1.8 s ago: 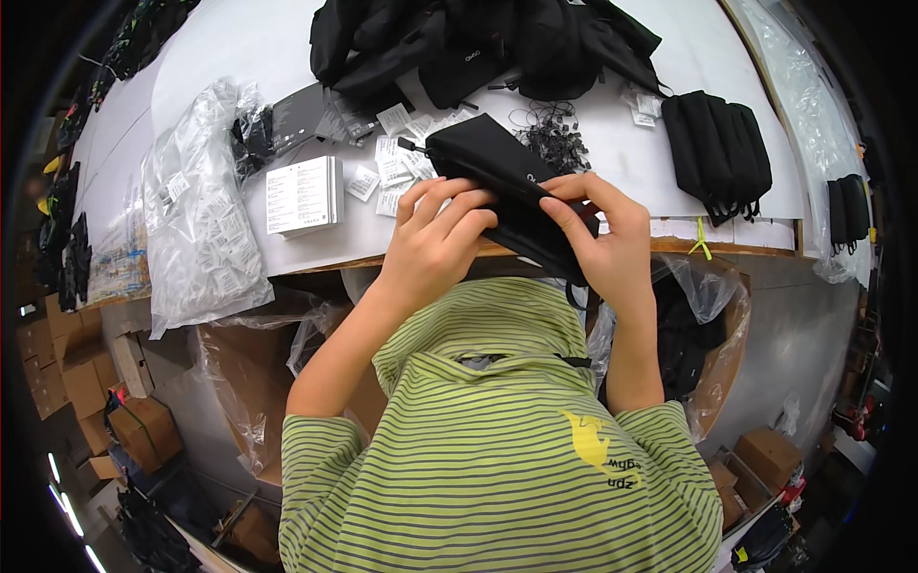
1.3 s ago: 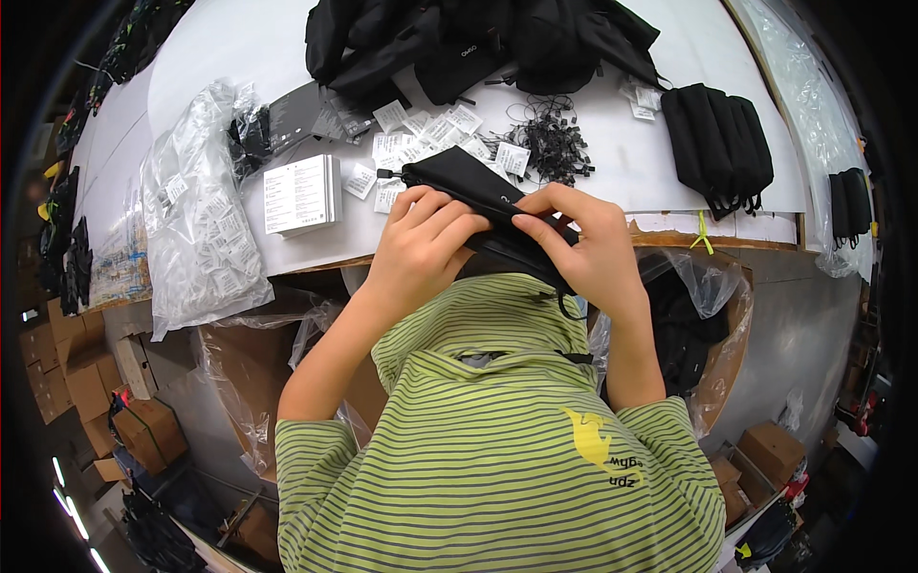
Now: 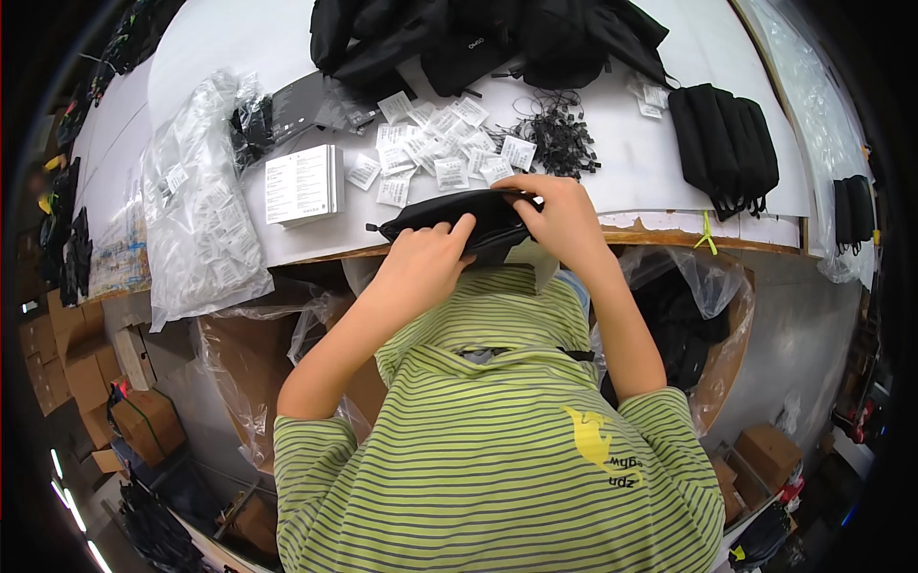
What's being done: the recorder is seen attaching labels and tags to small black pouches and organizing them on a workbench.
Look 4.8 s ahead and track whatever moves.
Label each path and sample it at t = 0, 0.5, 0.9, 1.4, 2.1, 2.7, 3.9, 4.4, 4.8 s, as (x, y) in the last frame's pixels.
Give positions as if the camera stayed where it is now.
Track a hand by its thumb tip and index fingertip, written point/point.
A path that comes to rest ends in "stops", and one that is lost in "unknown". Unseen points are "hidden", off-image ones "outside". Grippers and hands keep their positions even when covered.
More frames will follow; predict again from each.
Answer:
black zippered pouch: (462, 225) (469, 207) (426, 199) (479, 287) (490, 261) (471, 280) (427, 186) (465, 214) (478, 223)
gray and white hang tag: (534, 261) (539, 264) (608, 224) (569, 172) (486, 212) hidden hidden hidden hidden
left hand: (464, 263)/(462, 226) (464, 234)/(459, 213) (411, 227)/(405, 212) (460, 321)/(452, 305) (467, 278)/(460, 258) (446, 179)/(435, 162) (441, 203)/(430, 179) (458, 221)/(463, 193) (482, 222)/(481, 203)
right hand: (512, 207)/(502, 178) (531, 262)/(549, 237) (588, 241)/(599, 212) (585, 166)/(556, 173) (507, 226)/(519, 224) (502, 307)/(520, 286) (506, 208)/(535, 232) (513, 161)/(495, 153) (521, 162)/(533, 156)

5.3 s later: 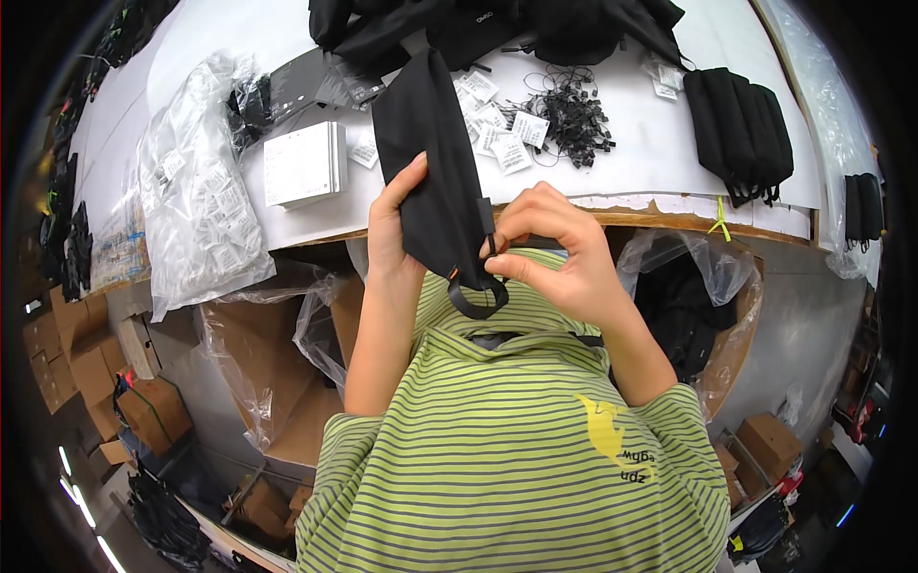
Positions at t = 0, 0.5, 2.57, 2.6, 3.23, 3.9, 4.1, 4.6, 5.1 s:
black zippered pouch: (435, 172) (452, 170) (501, 258) (501, 261) (500, 230) (498, 230) (502, 241) (509, 276) (502, 231)
left hand: (416, 163)/(440, 150) (421, 172)/(438, 156) (471, 247)/(461, 200) (471, 247)/(459, 200) (487, 239)/(486, 201) (483, 228)/(486, 197) (480, 233)/(484, 202) (466, 249)/(464, 232) (425, 229)/(419, 196)
right hand: (492, 269)/(504, 250) (505, 244)/(477, 209) (536, 244)/(525, 201) (534, 251)/(524, 210) (511, 243)/(518, 225) (512, 243)/(516, 223) (511, 248)/(516, 226) (501, 274)/(503, 240) (553, 229)/(541, 188)

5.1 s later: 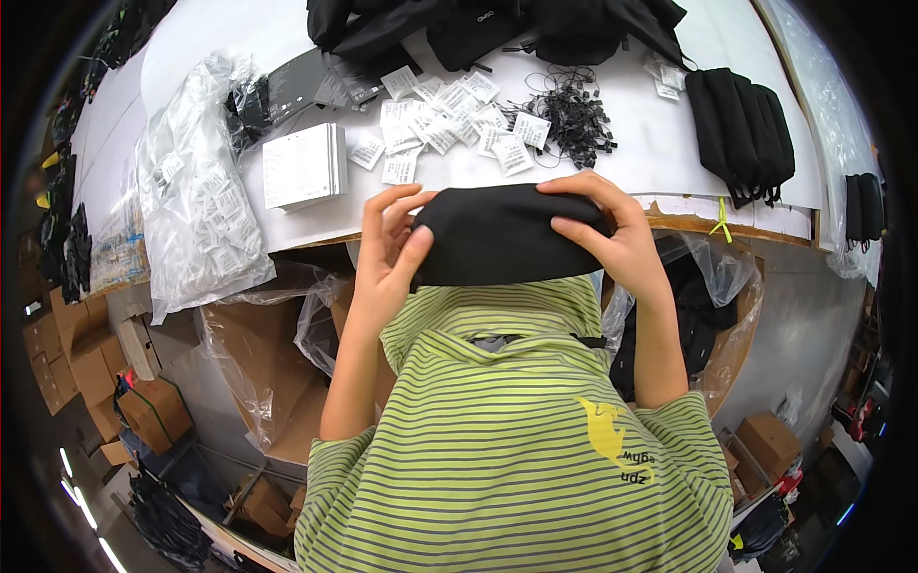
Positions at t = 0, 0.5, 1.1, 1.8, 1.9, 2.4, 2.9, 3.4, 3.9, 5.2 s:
black zippered pouch: (505, 233) (523, 253) (490, 255) (479, 195) (494, 220) (557, 241) (823, 153) (773, 140) (780, 134) (780, 134)
gray and white hang tag: hidden hidden hidden hidden hidden (299, 162) (299, 162) (299, 162) (276, 172) (355, 191)
left hand: (426, 231)/(420, 197) (441, 257)/(457, 236) (449, 286)/(543, 229) (421, 189)/(446, 161) (407, 190)/(382, 137) (495, 229)/(495, 201) (272, 187)/(239, 168) (279, 198)/(246, 192) (278, 198)/(244, 193) (392, 214)/(341, 182)
right hand: (555, 231)/(544, 190) (575, 227)/(568, 208) (545, 212)/(541, 113) (516, 288)/(497, 207) (551, 274)/(548, 190) (620, 256)/(603, 205) (816, 187)/(830, 181) (781, 177)/(792, 158) (659, 138)/(668, 123) (614, 149)/(619, 151)

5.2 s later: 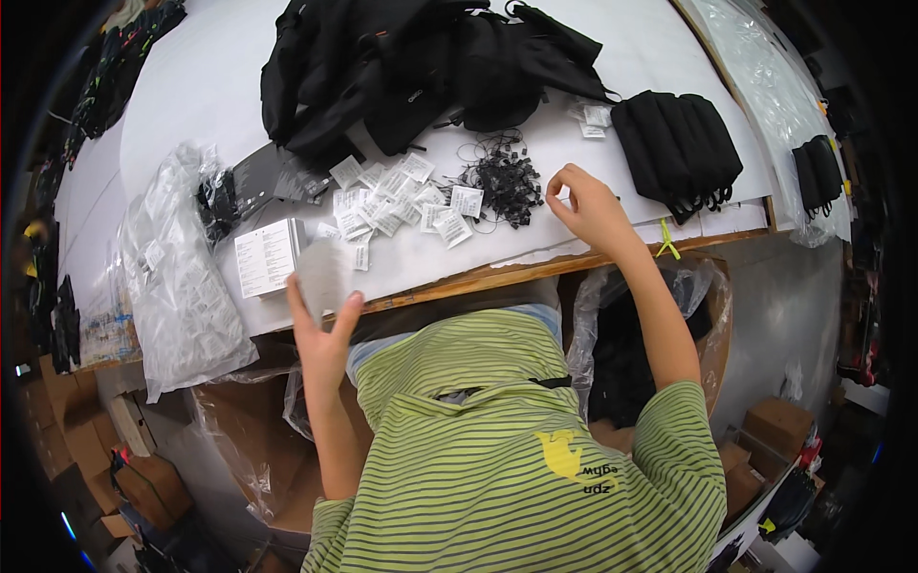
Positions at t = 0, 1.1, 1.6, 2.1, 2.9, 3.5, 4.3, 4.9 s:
black zippered pouch: hidden hidden hidden hidden (353, 184) (353, 232) stops
gray and white hang tag: (320, 279) (429, 306) (440, 344) (456, 263) (487, 301) (410, 307) (423, 279) (422, 288)
left hand: (356, 295)/(309, 267) (436, 303)/(433, 287) (442, 308)/(444, 305) (446, 243)/(441, 245) (373, 235)/(377, 215) (380, 298)/(374, 292) (413, 308)/(409, 303) (425, 314)/(420, 315)
right hand: (553, 200)/(558, 200) (462, 279)/(466, 270) (458, 307)/(463, 299) (477, 286)/(475, 284) (461, 280)/(461, 277) (409, 301)/(408, 291) (444, 285)/(446, 265) (437, 307)/(440, 279)

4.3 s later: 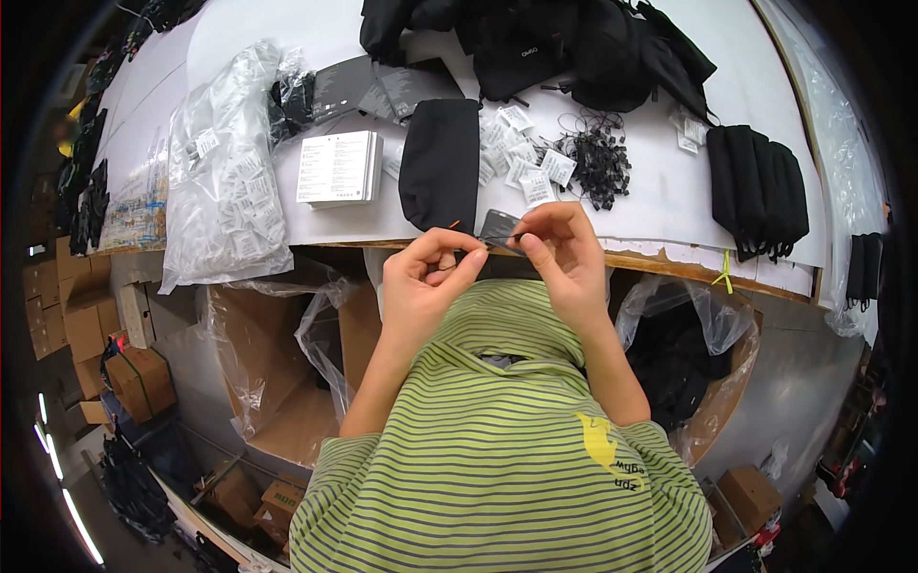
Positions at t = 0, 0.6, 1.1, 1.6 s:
black zippered pouch: (439, 168) (440, 169) (443, 174) (458, 195)
gray and white hang tag: (501, 229) (499, 238) (524, 262) (507, 301)
left hand: (480, 256)/(477, 250) (490, 266)/(484, 265) (493, 293)/(487, 283) (440, 222)/(455, 203)
right hand: (519, 242)/(526, 222) (506, 262)/(516, 234) (513, 194)/(508, 192) (498, 223)/(505, 214)

